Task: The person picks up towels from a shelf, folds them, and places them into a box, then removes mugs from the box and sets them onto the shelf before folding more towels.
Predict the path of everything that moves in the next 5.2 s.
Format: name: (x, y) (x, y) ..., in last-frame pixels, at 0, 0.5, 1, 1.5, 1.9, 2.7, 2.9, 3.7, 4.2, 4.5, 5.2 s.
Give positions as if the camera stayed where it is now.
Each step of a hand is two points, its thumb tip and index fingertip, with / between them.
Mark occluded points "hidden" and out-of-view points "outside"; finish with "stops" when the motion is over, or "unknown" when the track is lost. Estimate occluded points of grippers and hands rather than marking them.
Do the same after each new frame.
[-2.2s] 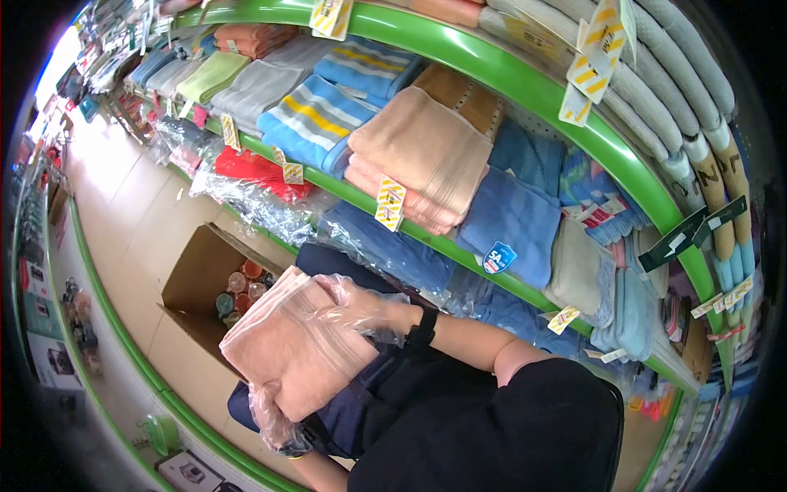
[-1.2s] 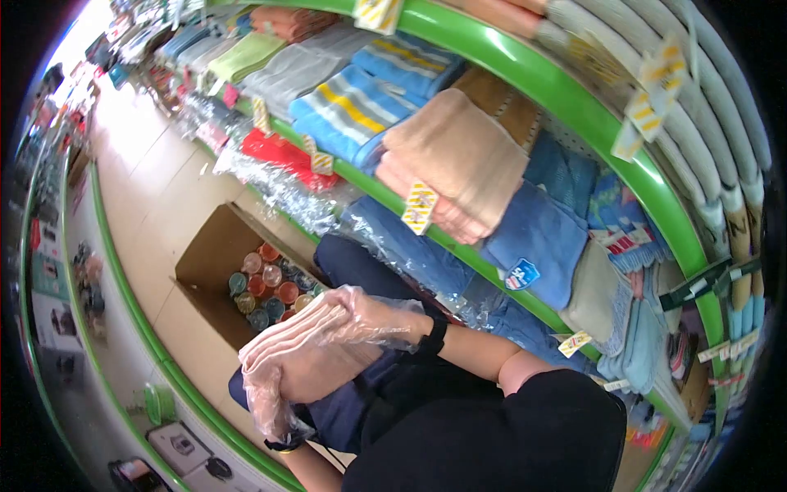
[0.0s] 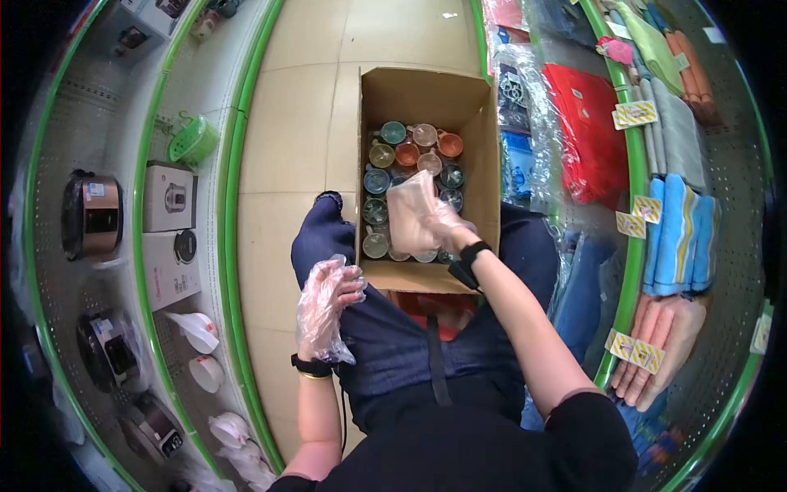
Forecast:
folded peach towels: (412, 214) (394, 234) stops
folded peach towels: (676, 344) (676, 344) (676, 344) (676, 344) (680, 345) (451, 353) (445, 343) (511, 355) (517, 354) (499, 347) (455, 332)
left hand: (335, 272)/(339, 262) (325, 261)/(327, 256) (357, 265)/(359, 251) (519, 348)/(523, 327) (512, 355)/(516, 333) (407, 334)/(444, 309) (401, 360)/(427, 307) (469, 389)/(455, 331) (466, 388)/(474, 371) (449, 360)/(463, 350) (433, 343)/(433, 313)
right hand: (419, 221)/(415, 206) (417, 248)/(420, 248) (468, 212)/(470, 199) (657, 401)/(684, 397) (652, 395)/(678, 379) (487, 415)/(484, 405) (482, 414)/(494, 387) (534, 384)/(557, 352) (535, 386)/(556, 346) (526, 368)/(544, 330) (482, 349)/(480, 311)

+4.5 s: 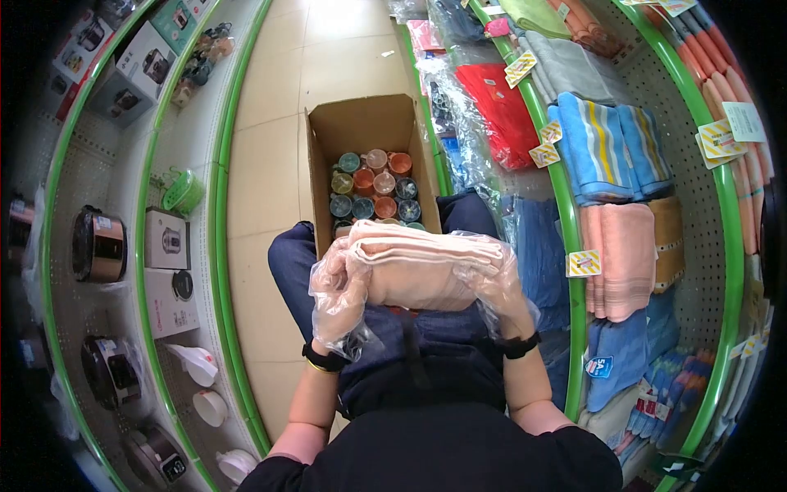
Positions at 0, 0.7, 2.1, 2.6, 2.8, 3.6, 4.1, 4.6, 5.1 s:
folded peach towels: (424, 262) (410, 288) (361, 246) stops
folded salmon-pink towels: (619, 258) (619, 258) (619, 258) (619, 258) (619, 258) (631, 247) (632, 256) (594, 261) (421, 283)
left hand: (368, 259)/(378, 250) (379, 285)/(381, 269) (290, 263)/(288, 255) (477, 222)/(473, 187) (576, 253)/(572, 222) (588, 218)/(595, 222) (618, 211)/(633, 214) (552, 214)/(581, 222) (405, 292)/(429, 285)
right hand: (455, 276)/(463, 240) (431, 291)/(427, 266) (389, 246)/(390, 240) (597, 262)/(615, 243) (641, 304)/(663, 297) (604, 286)/(640, 256) (614, 295)/(653, 275) (577, 341)/(618, 302) (454, 294)/(495, 254)

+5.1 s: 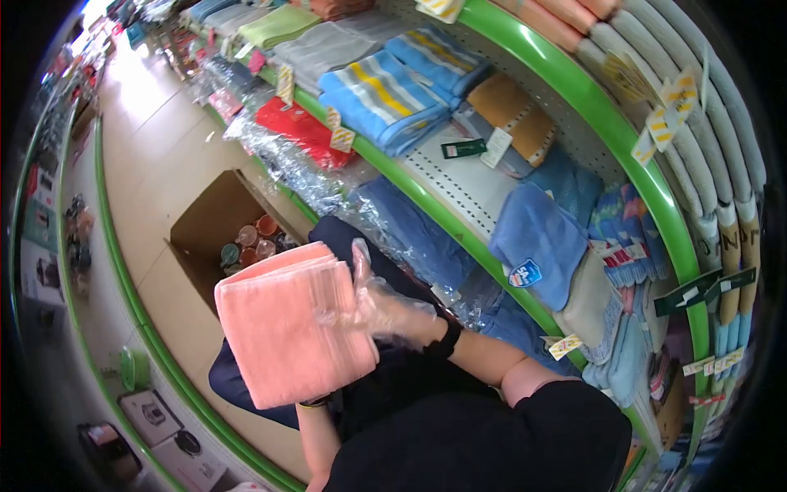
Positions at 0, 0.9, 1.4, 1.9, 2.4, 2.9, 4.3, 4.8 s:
folded salmon-pink towels: (296, 323) (378, 302) (368, 305) (363, 309) (355, 296) (259, 289) (276, 309) (270, 313)
left hand: (290, 339)/(314, 318) (326, 342)/(326, 318) (326, 364)/(297, 300) (285, 319)/(306, 302) (296, 331)/(289, 307) (226, 305)/(225, 298) (267, 298)/(258, 301) (298, 296)/(295, 283)

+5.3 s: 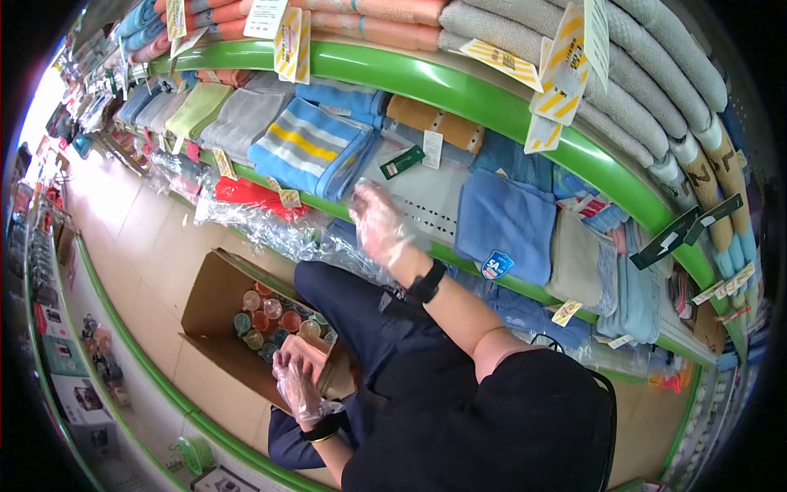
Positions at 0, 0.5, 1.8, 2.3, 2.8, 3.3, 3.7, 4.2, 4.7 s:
blue towels with yellow and white stripes: (307, 148) (307, 148) (321, 153) (329, 180) (291, 344) (294, 351) (298, 360) (295, 357) (289, 357)
left hand: (290, 360)/(281, 351) (372, 313)/(364, 292) (304, 359)/(298, 344) (229, 329)/(249, 304) (240, 381)/(256, 357) (252, 389)/(256, 364) (261, 391)/(263, 367) (256, 405)/(263, 377) (273, 414)/(275, 387)
right hand: (359, 187)/(352, 185) (381, 259)/(390, 209) (346, 150)/(342, 148) (376, 188)/(368, 178) (301, 326)/(290, 305) (289, 328)/(288, 309) (299, 332)/(298, 319) (288, 328)/(287, 302) (284, 348)/(278, 322)

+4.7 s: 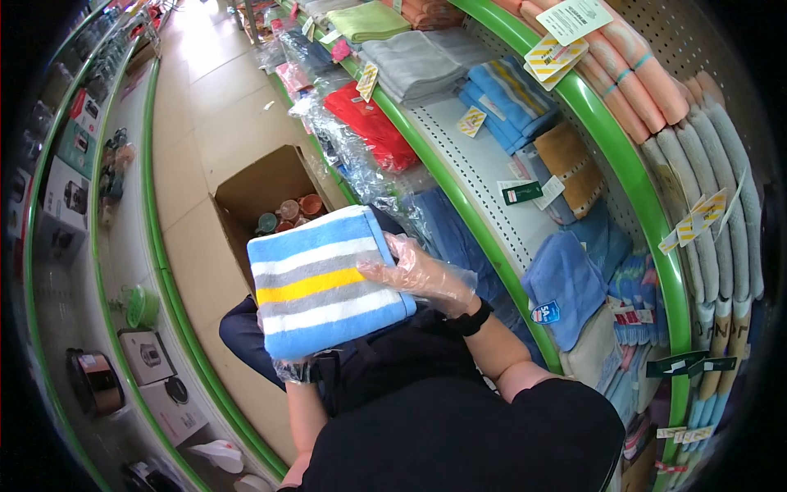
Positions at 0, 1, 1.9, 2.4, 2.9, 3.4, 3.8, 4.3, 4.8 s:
blue towels with yellow and white stripes: (328, 282) (314, 298) (313, 298) (306, 296) (235, 291) (291, 292) hidden hidden hidden
blue towels with yellow and white stripes: (512, 93) (512, 93) (482, 94) (510, 90) (361, 144) (301, 215) (298, 234) (310, 288) (324, 274)
left hand: (271, 324)/(288, 300) (296, 309)/(303, 289) (280, 304)/(288, 275) (282, 302)/(297, 272) (237, 292)/(243, 285) (282, 297)/(269, 296) (282, 286)/(275, 266) (252, 329)/(276, 295) (325, 345)/(280, 279)
right hand: (359, 273)/(357, 246) (371, 269)/(367, 239) (517, 90)/(518, 93) (549, 104)/(559, 88) (374, 110)/(359, 116) (308, 182)/(296, 188) (299, 216)/(288, 208) (327, 279)/(324, 243) (355, 277)/(350, 239)

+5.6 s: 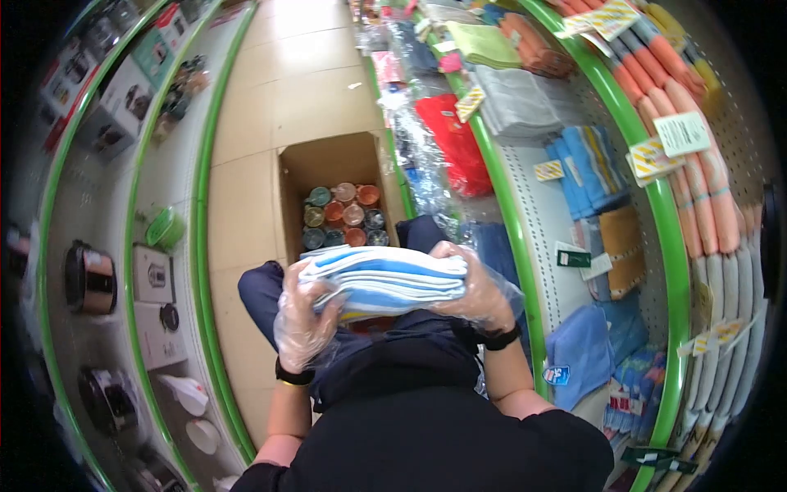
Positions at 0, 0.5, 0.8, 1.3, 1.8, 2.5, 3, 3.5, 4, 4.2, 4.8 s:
blue towels with yellow and white stripes: (385, 282) (387, 279) (389, 297) (385, 290) (392, 295) (391, 292) (398, 289) (418, 297) (420, 297) (420, 294) (418, 290)
left hand: (341, 297)/(327, 281) (352, 308)/(346, 282) (349, 321)/(344, 302) (347, 315)/(340, 295) (354, 315)/(347, 293) (380, 315)/(381, 282) (378, 290)/(390, 276) (393, 301)/(404, 258) (389, 289)/(387, 272) (389, 286)/(385, 268) (384, 295)/(404, 271)
right hand: (422, 307)/(427, 268) (422, 300)/(429, 267) (421, 306)/(421, 272) (417, 300)/(414, 257) (412, 287)/(421, 271) (396, 305)/(394, 282) (404, 316)/(405, 271) (430, 316)/(421, 272) (432, 315)/(425, 271) (429, 309)/(425, 274) (423, 307)/(426, 261)

